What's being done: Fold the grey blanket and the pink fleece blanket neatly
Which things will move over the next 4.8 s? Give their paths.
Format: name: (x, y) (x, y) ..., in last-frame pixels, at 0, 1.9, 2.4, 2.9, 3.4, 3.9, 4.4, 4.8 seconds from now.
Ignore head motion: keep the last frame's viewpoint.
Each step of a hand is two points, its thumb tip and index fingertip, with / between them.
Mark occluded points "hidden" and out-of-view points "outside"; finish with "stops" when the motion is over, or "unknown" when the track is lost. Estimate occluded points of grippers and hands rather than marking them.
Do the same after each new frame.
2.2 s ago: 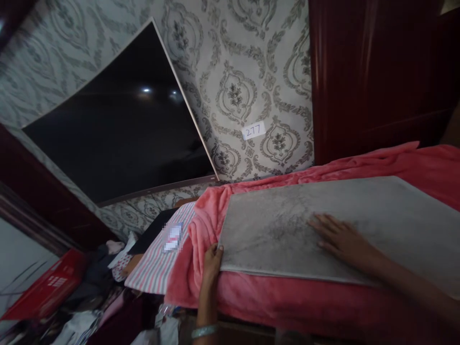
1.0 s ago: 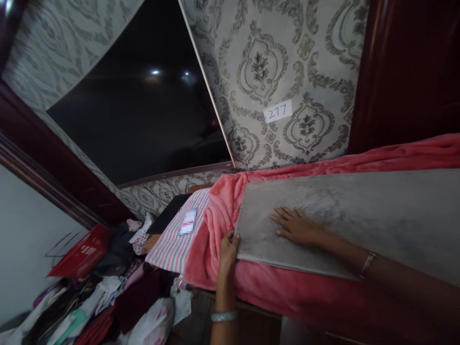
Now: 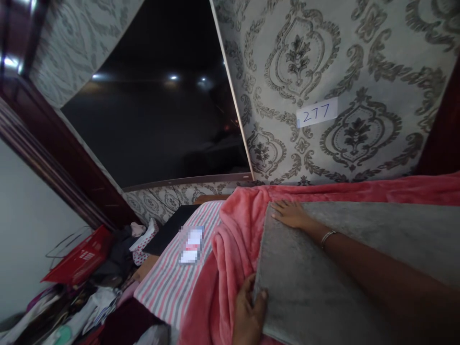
smooth grey blanket: (367, 264) outside outside outside outside outside outside outside
left hand: (265, 289)/(263, 276) outside outside outside outside outside outside/(437, 307) outside/(416, 302)
right hand: (272, 215)/(270, 205) (381, 233)/(367, 222) (395, 241)/(383, 227) (432, 242)/(413, 226) (430, 240)/(418, 230) (428, 240)/(423, 228) (453, 265)/(444, 234) (438, 289)/(398, 253)

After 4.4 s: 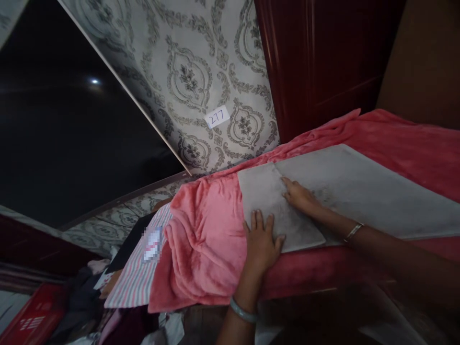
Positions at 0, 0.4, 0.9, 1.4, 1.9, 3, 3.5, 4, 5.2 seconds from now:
smooth grey blanket: (327, 195) (321, 193) (321, 193) (321, 193) (321, 193) hidden (324, 201) (296, 206) (287, 205)
left hand: (280, 233)/(271, 214) (274, 235)/(267, 216) (264, 201)/(256, 193) (271, 177)/(266, 170) (272, 178)/(267, 170) (289, 187)/(286, 180) (287, 190)/(284, 182) (261, 171)/(270, 173) unknown
right hand: (283, 192)/(282, 178) (274, 206)/(264, 196) (272, 217)/(262, 205) (272, 219)/(260, 205) (270, 222)/(260, 206) unknown

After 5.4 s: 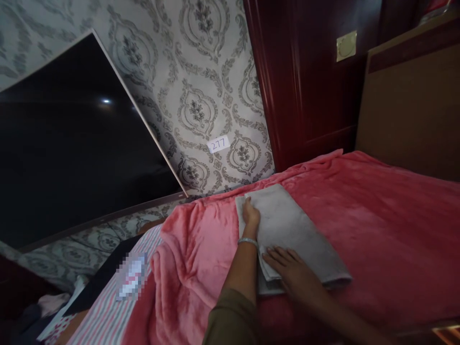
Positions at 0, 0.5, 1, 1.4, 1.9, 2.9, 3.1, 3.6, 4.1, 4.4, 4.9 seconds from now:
left hand: (254, 210)/(249, 198) (253, 212)/(250, 201) (253, 211)/(250, 200) (254, 216)/(252, 207) (273, 204)/(268, 195) (270, 203)/(262, 196) (266, 202)/(255, 196) (263, 202)/(252, 197) (276, 223)/(269, 207) (289, 268)/(285, 241) (296, 281)/(292, 256)
right hand: (287, 280)/(260, 257) (319, 271)/(293, 255) (326, 276)/(307, 261) (284, 272)/(271, 251) (268, 266)/(255, 243) (274, 202)/(271, 196) (273, 202)/(271, 196) (273, 210)/(272, 202) (277, 225)/(275, 213) (278, 226)/(276, 212) (315, 240)/(309, 222)

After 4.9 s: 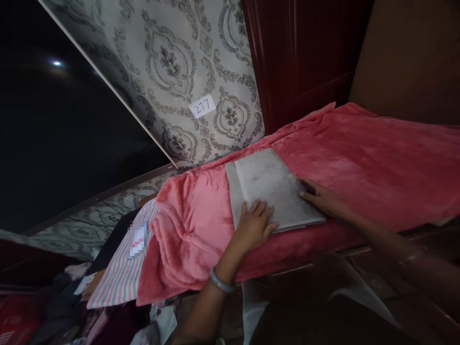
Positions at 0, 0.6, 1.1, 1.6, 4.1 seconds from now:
smooth grey blanket: (270, 190) (268, 189) (267, 185) (267, 165) (260, 211)
left hand: (277, 226)/(275, 207) (281, 223)/(277, 204) (265, 211)/(271, 204) (245, 168)/(249, 163) (211, 204)/(212, 210)
right hand: (296, 193)/(293, 178) (298, 202)/(298, 184) (315, 192)/(309, 182) (301, 194)/(302, 180) (295, 191)/(293, 190)

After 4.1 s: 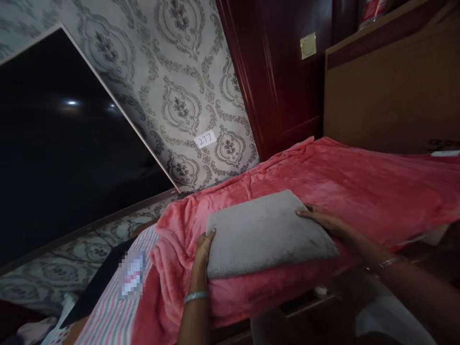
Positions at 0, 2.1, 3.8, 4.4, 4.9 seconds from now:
smooth grey blanket: (264, 233) (354, 205) hidden hidden hidden
right hand: (295, 212)/(293, 211) outside unknown

